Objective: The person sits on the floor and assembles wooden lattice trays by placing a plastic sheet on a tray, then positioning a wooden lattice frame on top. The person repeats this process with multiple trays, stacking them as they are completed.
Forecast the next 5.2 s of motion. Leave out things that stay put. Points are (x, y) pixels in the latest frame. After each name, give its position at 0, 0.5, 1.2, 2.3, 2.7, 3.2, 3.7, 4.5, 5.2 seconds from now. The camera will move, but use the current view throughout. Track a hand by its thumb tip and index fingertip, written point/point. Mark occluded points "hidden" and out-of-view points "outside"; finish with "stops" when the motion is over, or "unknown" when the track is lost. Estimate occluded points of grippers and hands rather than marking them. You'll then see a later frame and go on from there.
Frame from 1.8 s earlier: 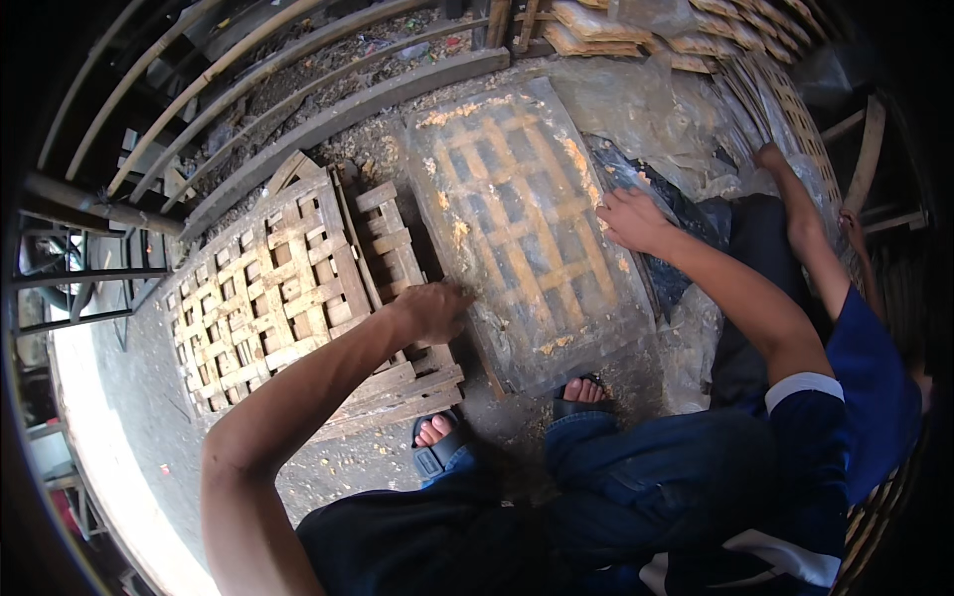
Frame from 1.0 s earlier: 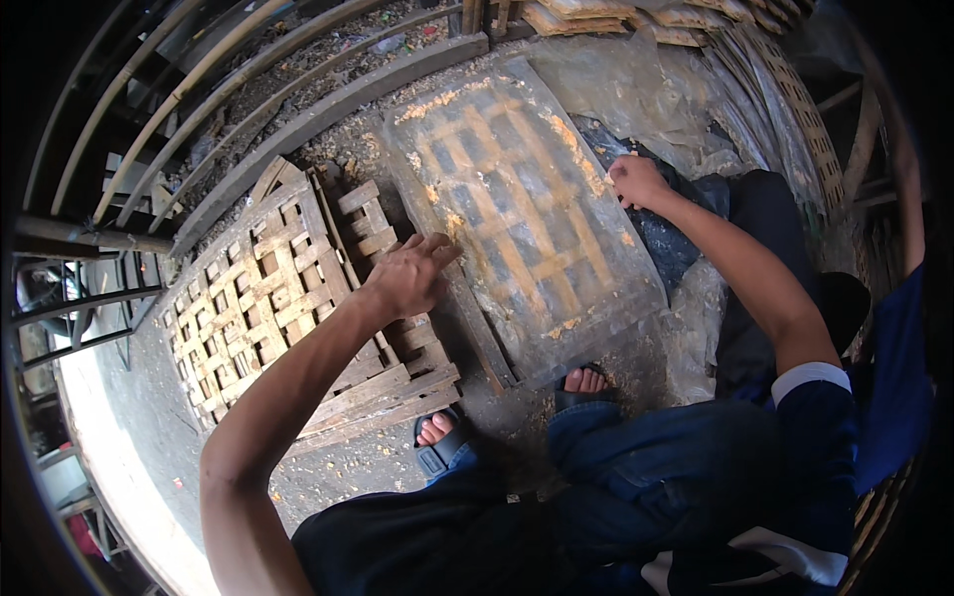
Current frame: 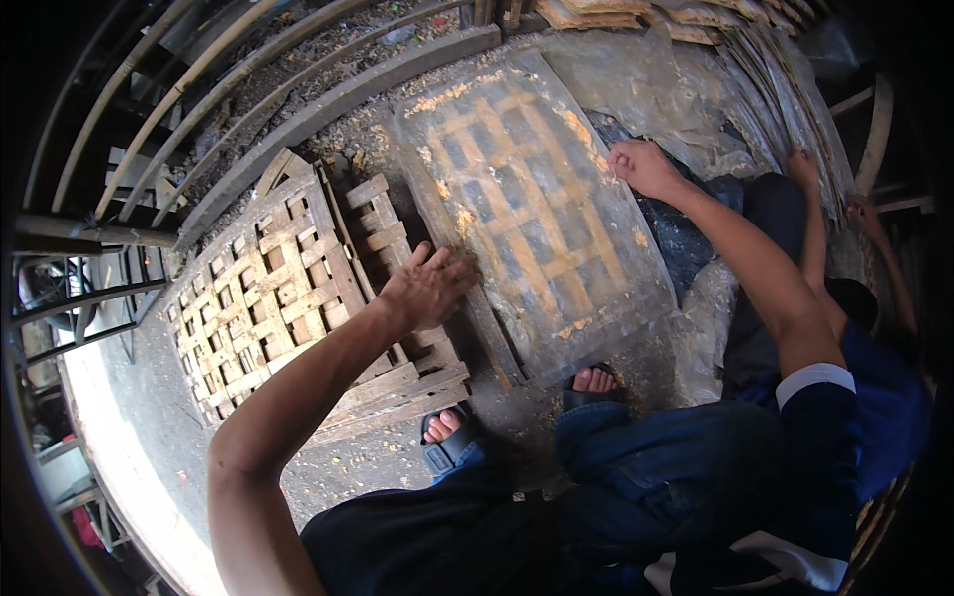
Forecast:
left hand: (454, 309)/(479, 275) (456, 307)/(478, 274) (458, 309)/(479, 273) (454, 314)/(477, 279) (455, 313)/(479, 278) (456, 308)/(478, 275) (456, 308)/(480, 273) (458, 304)/(479, 272) (424, 252)/(428, 210)
right hand: (619, 166)/(615, 160) (627, 187)/(611, 164) (649, 191)/(648, 181) (596, 174)/(573, 145) (603, 156)/(570, 125) (605, 151)/(586, 143) (603, 149)/(590, 141) (664, 158)/(661, 148) (515, 232)/(505, 203)

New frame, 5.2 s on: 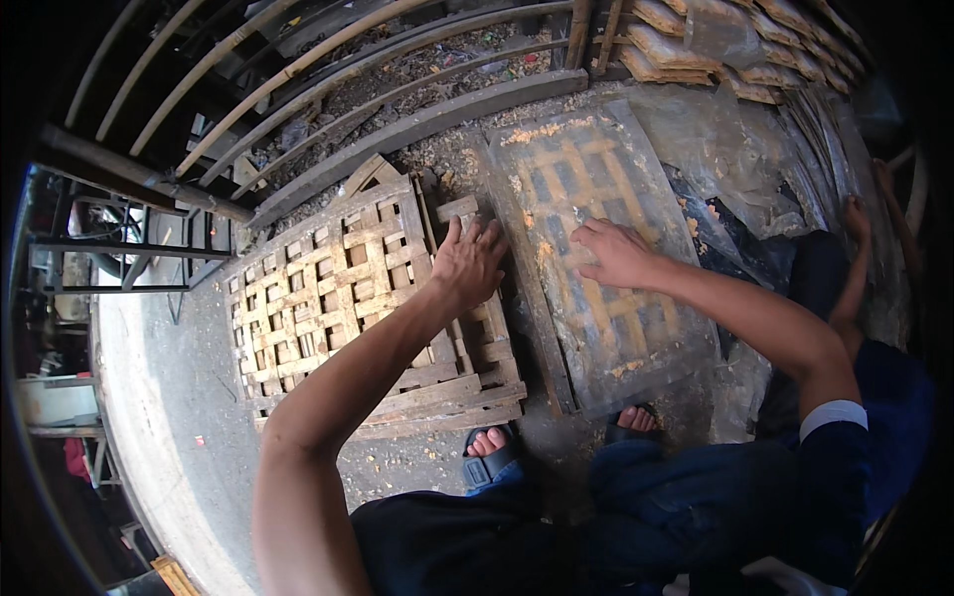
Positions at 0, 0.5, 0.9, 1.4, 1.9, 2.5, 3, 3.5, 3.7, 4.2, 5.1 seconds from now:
left hand: (498, 275)/(506, 237) (510, 266)/(528, 228) (512, 268)/(525, 231) (503, 273)/(519, 234) (512, 290)/(530, 251) (513, 289)/(527, 256) (515, 236)/(512, 214) (530, 228)/(524, 214) (526, 226)/(524, 216) (515, 211)/(514, 206) (504, 209)/(499, 183)
right hand: (584, 269)/(578, 241) (550, 270)/(543, 248) (547, 269)/(546, 260) (609, 227)/(608, 223) (703, 217)/(700, 206) (630, 282)/(617, 270) (631, 262)/(623, 257) (623, 254)/(616, 251) (629, 251)/(621, 250) (633, 251)/(626, 251) (635, 256)/(630, 255)

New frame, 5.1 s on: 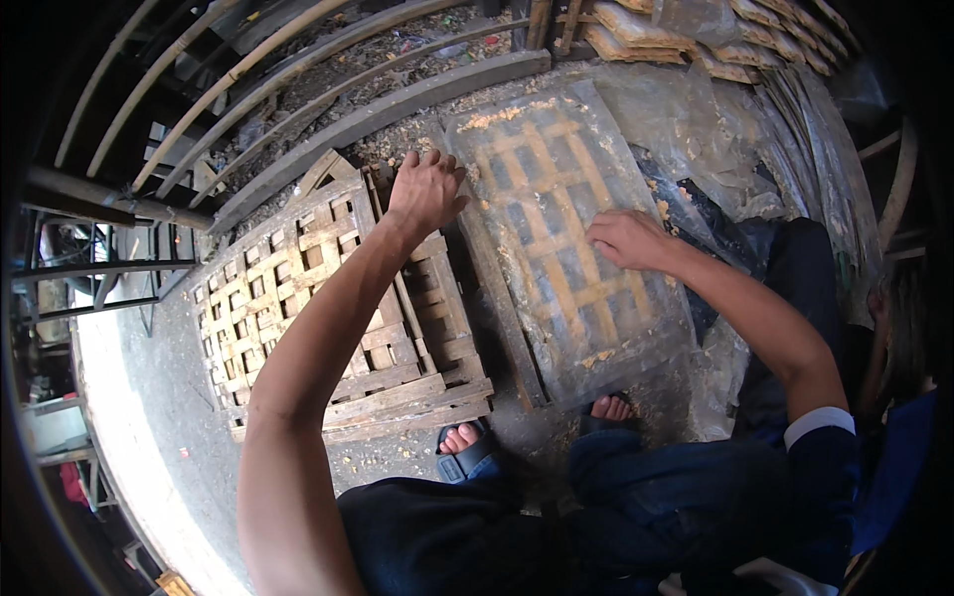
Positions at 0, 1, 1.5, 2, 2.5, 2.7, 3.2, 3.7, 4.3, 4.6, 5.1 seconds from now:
left hand: (462, 199)/(457, 173) (477, 190)/(477, 181) (471, 189)/(475, 170) (474, 185)/(473, 182) (489, 186)/(483, 180) (511, 194)/(506, 191) (559, 210)/(560, 198) (467, 281)/(478, 263) (485, 329)/(513, 299) stops
right hand: (602, 242)/(597, 241) (603, 237)/(598, 239) (603, 238)/(599, 238) (601, 237)/(597, 239) (612, 231)/(605, 228) (613, 226)/(609, 222) (567, 193)/(551, 213) (680, 244)/(678, 227) (669, 283)/(669, 265) (675, 263)/(673, 259) (678, 295)/(672, 259)

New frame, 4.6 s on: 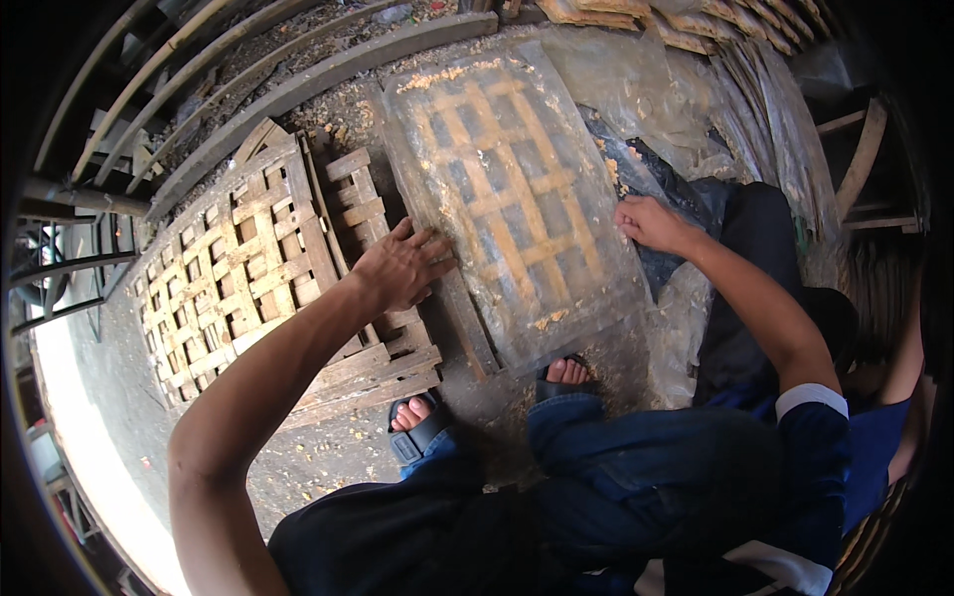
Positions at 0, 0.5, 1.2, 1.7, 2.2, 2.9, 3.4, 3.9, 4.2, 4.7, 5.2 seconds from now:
left hand: (430, 292)/(455, 259) (429, 294)/(453, 259) (426, 293)/(448, 261) (426, 281)/(453, 250) (442, 277)/(475, 252) (493, 372)/(524, 325) (472, 323)/(499, 290) (445, 311)/(466, 270) (444, 311)/(464, 271) unknown
right hand: (627, 222)/(625, 218) (632, 254)/(624, 218) (642, 194)/(639, 189) (628, 204)/(624, 199) (625, 222)/(615, 223) (604, 225)/(575, 226) (620, 220)/(623, 199) (605, 185)/(610, 152) (620, 178)/(618, 146) (557, 214)/(541, 194) (547, 207)/(544, 201)

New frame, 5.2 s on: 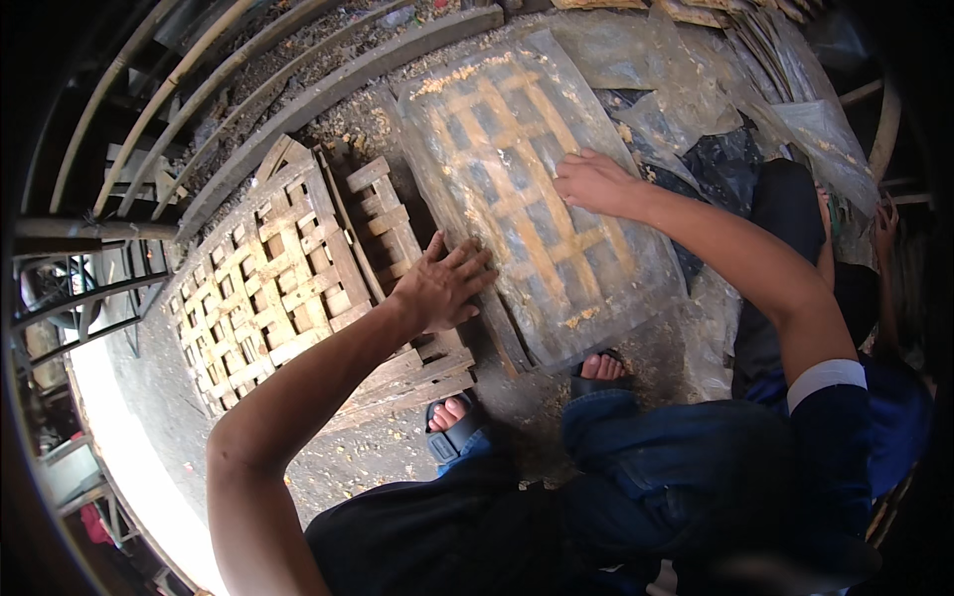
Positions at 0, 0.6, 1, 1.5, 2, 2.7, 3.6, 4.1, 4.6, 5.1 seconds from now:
left hand: (477, 311)/(494, 271) (476, 277)/(490, 242) (459, 183)/(444, 140) (480, 181)/(430, 136) (483, 185)/(433, 136) (486, 183)/(437, 133) (482, 189)/(432, 138) stops
right hand: (572, 201)/(569, 195) (647, 129)/(639, 111) (574, 138)/(564, 114) (455, 100)/(441, 79) (439, 91)/(433, 83) (490, 74)/(486, 43) (509, 85)/(507, 55) (575, 78)/(586, 52) (610, 84)/(625, 63) (469, 145)/(445, 112)

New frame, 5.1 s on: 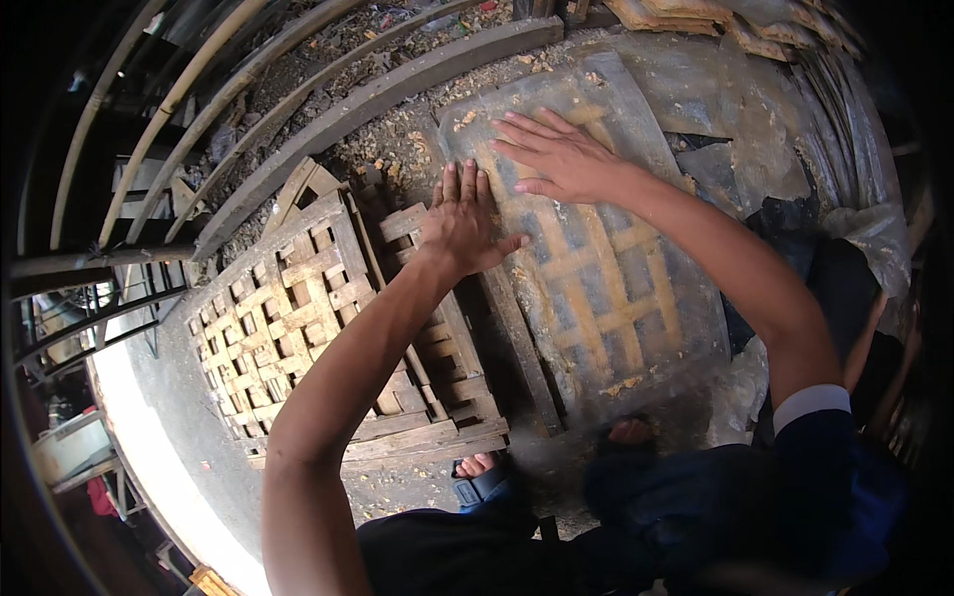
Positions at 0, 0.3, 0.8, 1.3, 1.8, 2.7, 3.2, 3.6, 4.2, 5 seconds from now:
right hand: (522, 188)/(496, 145) (501, 89)/(514, 52) (627, 69)/(643, 42) (621, 67)/(638, 38) (550, 96)/(552, 70) (626, 210)/(604, 170) (558, 254)/(525, 215) (604, 384)/(578, 368) (532, 227)/(503, 187) (580, 376)/(556, 332)

